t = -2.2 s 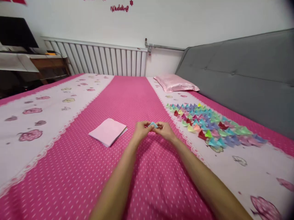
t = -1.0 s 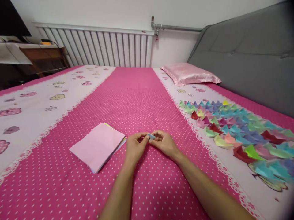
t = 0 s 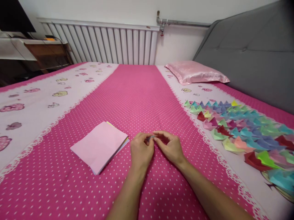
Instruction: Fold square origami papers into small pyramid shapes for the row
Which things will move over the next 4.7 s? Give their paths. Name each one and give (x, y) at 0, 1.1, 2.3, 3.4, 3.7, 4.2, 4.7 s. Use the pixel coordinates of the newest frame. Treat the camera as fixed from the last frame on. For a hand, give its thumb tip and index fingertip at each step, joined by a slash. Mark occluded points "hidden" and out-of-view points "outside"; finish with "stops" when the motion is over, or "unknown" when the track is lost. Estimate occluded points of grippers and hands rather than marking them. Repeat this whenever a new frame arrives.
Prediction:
left hand: (151, 138)/(153, 137) (150, 138)/(151, 138) (144, 138)/(146, 139) (150, 141)/(150, 140) stops
right hand: (156, 138)/(153, 134) (155, 138)/(151, 138) (159, 136)/(157, 136) (157, 140)/(155, 137) (157, 139)/(156, 137) stops

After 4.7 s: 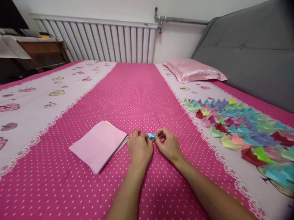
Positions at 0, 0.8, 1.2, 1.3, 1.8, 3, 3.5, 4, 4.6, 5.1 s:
left hand: (149, 138)/(148, 137) (148, 138)/(148, 137) (148, 138)/(148, 138) (147, 139)/(148, 137) (148, 137)/(149, 136) (146, 138)/(145, 138) (145, 137)/(145, 138) (151, 136)/(151, 135) (150, 136)/(152, 136) (140, 130)/(142, 126)
right hand: (157, 137)/(157, 135) (157, 139)/(153, 139) (155, 141)/(150, 139) (155, 141)/(150, 140) (155, 139)/(152, 139) (156, 138)/(152, 138) (156, 137)/(152, 138) (156, 137)/(152, 137) (156, 137)/(152, 136) (165, 132)/(158, 126)

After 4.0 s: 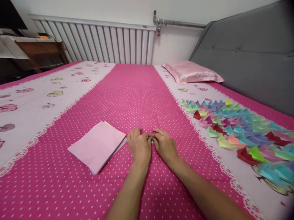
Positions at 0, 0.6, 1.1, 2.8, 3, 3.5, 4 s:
light blue origami piece: (150, 139) (151, 140) (150, 138) (179, 103) (178, 103) stops
left hand: (149, 137)/(150, 135) (149, 137)/(150, 137) (139, 131)/(141, 127) (143, 131)/(141, 128) (143, 131)/(142, 129) (143, 132)/(142, 129) (203, 157)/(206, 162)
right hand: (155, 137)/(151, 137) (154, 138)/(151, 137) (163, 132)/(157, 127) (183, 105)/(182, 104) (182, 104)/(181, 103) (185, 101)/(189, 95) (136, 108)/(135, 101)

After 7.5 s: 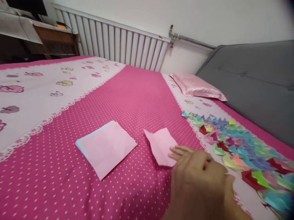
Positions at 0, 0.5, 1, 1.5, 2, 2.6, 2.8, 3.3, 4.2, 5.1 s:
pink square paper sheet: (146, 134) (164, 151) (163, 150) (162, 151) (166, 154) (171, 148) (167, 143) (170, 147) (169, 147) (167, 147)

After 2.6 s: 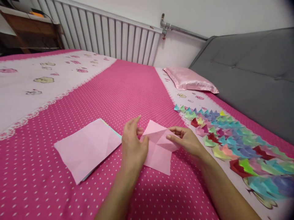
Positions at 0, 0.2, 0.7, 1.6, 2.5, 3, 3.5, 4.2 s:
pink square paper sheet: (157, 145) (155, 139) (158, 144) (157, 143) (156, 144) (158, 144) (157, 141) (154, 135)
left hand: (144, 134)/(140, 117) (144, 129)/(142, 117) (145, 134)/(145, 127) (155, 146)/(153, 134) (143, 145)/(145, 135) (140, 143)/(148, 139) (141, 147)/(146, 143) (142, 143)/(147, 143)
right hand: (166, 135)/(165, 131) (165, 133)/(167, 133) (168, 141)/(171, 142) (166, 134)/(169, 123) (166, 142)/(161, 132) (171, 147)/(165, 142) (169, 141)/(165, 139) (167, 141)/(164, 140)

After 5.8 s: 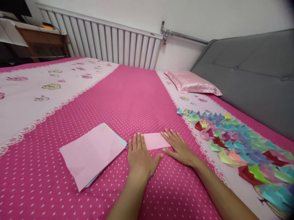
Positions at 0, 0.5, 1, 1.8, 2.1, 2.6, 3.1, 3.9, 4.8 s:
pink square paper sheet: (154, 141) (158, 138) (158, 137) (160, 140) (165, 134) (170, 143) (169, 144) (168, 149) (168, 143)
left hand: (162, 152)/(142, 135) (160, 139)/(151, 135) (160, 133)/(164, 134) (158, 139)/(163, 137) (162, 134)/(169, 133) (172, 145)/(176, 150) (167, 139)/(167, 142) (166, 137)/(166, 146) (168, 145)/(171, 144)
right hand: (165, 150)/(162, 133) (172, 146)/(162, 135) (171, 144)/(166, 142) (167, 146)/(164, 143) (169, 141)/(167, 140) (173, 140)/(175, 130) (171, 141)/(169, 137) (175, 136)/(167, 141) (172, 143)/(169, 137)

